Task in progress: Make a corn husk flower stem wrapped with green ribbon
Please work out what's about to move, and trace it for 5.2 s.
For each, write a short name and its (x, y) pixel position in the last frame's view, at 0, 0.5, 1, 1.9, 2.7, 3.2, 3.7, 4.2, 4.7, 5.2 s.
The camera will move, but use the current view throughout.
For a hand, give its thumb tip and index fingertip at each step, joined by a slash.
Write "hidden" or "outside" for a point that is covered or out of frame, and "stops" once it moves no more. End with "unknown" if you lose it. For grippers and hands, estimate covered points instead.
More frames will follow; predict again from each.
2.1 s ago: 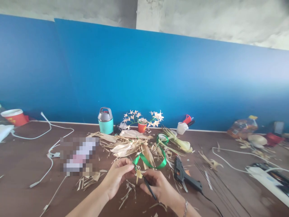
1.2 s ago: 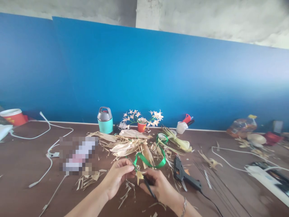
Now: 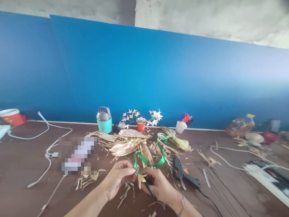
corn husk flower with green-wrapped stem: (140, 179) (141, 180) (141, 182) (140, 186) (126, 161) hidden hidden hidden hidden hidden
black scissors: (148, 185) (148, 185) (148, 185) (148, 184) (149, 177) (138, 186) (141, 188) (126, 183) (126, 183) hidden
pale corn husk flower: hidden hidden hidden hidden hidden hidden hidden (137, 141) (145, 132) (172, 113)
left hand: (137, 171)/(133, 172) (138, 171)/(132, 173) (137, 173)/(132, 173) (136, 175)/(133, 175) (125, 154)/(120, 156) (130, 129)/(129, 129) unknown
right hand: (140, 188)/(140, 184) (138, 189)/(139, 182) (139, 190)/(140, 183) (145, 192)/(143, 184) (148, 182)/(146, 174) (140, 186)/(138, 184) (148, 194)/(140, 184) (144, 195)/(135, 189) (136, 169)/(126, 178) unknown

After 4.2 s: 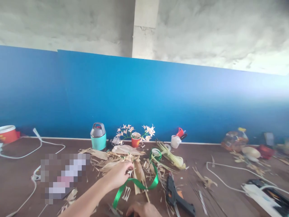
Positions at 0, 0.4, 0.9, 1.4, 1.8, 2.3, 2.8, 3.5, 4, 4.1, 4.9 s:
pale corn husk flower: (129, 159) (136, 149) (159, 132) (139, 137) (127, 155) (126, 154) (118, 148) (122, 149) (121, 149) (122, 149) (130, 157)
thin wire stem: hidden hidden hidden hidden hidden hidden hidden hidden (161, 133) (163, 129) (150, 142)
left hand: (129, 176)/(136, 172) (137, 150)/(137, 146) (160, 134)/(158, 131) (138, 137)/(136, 135) (126, 154)/(125, 159) (129, 157)/(126, 157) (122, 151)/(124, 151) (125, 153)/(124, 157) (125, 151)/(126, 154) (127, 153)/(127, 157) (134, 162)/(131, 171)
right hand: outside (125, 192)/(115, 203) unknown

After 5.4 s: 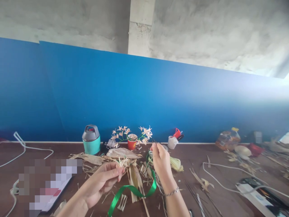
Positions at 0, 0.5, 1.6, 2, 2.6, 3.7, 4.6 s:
pale corn husk flower: (121, 163) (119, 161) (124, 164) (120, 158) (120, 158) (110, 150) (104, 147)
thin wire stem: (153, 140) (156, 141) hidden hidden hidden (126, 156) (120, 160)
left hand: (124, 167)/(121, 176) (121, 166)/(117, 172) (126, 170)/(123, 176) (122, 164)/(120, 171) (125, 161)/(123, 166) (115, 156)/(115, 158) (107, 151)/(108, 150)
right hand: (154, 144)/(152, 153) (161, 141)/(159, 151) (158, 141)/(157, 142) (161, 144)/(158, 152) (164, 141)/(159, 142) (140, 158)/(136, 162) (131, 166)/(124, 165)

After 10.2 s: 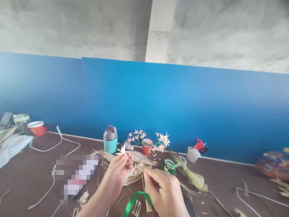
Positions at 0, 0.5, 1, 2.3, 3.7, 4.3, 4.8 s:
pale corn husk flower: (122, 150) (122, 152) (125, 154) (126, 153) (97, 137) (95, 137) (97, 141)
thin wire stem: (137, 165) (135, 163) (136, 166) (134, 167) (127, 160) (129, 159) (133, 152)
left hand: (128, 155)/(129, 156) (129, 157)/(127, 158) (130, 159)/(129, 160) (130, 160)/(130, 160) (106, 141)/(105, 140) (102, 142)/(103, 139) (104, 145)/(104, 142)
right hand: (147, 173)/(140, 173) (141, 172)/(137, 167) (144, 173)/(137, 170) (138, 173)/(134, 173) (147, 180)/(140, 175) (154, 175)/(151, 178) (161, 156)/(159, 158)

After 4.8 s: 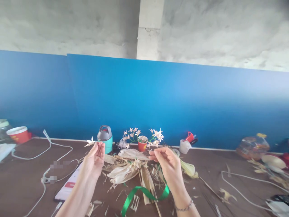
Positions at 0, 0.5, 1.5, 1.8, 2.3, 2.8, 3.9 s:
pale corn husk flower: (91, 142) (87, 139) (84, 140) (86, 141) (69, 140) (77, 140) (93, 139)
thin wire stem: (129, 150) (130, 145) (127, 153) (129, 154) (126, 148) (123, 149) (128, 150)
left hand: (98, 145)/(98, 142) (94, 144)/(94, 140) (92, 144)/(92, 142) (94, 145)/(94, 143) (81, 143)/(80, 141) (87, 143)/(86, 141) (101, 143)/(100, 143)
right hand: (156, 150)/(155, 153) (164, 146)/(158, 150) (157, 167)/(154, 169) (159, 162)/(157, 165) (167, 153)/(164, 154) (150, 158)/(147, 156) (151, 155)/(147, 151)

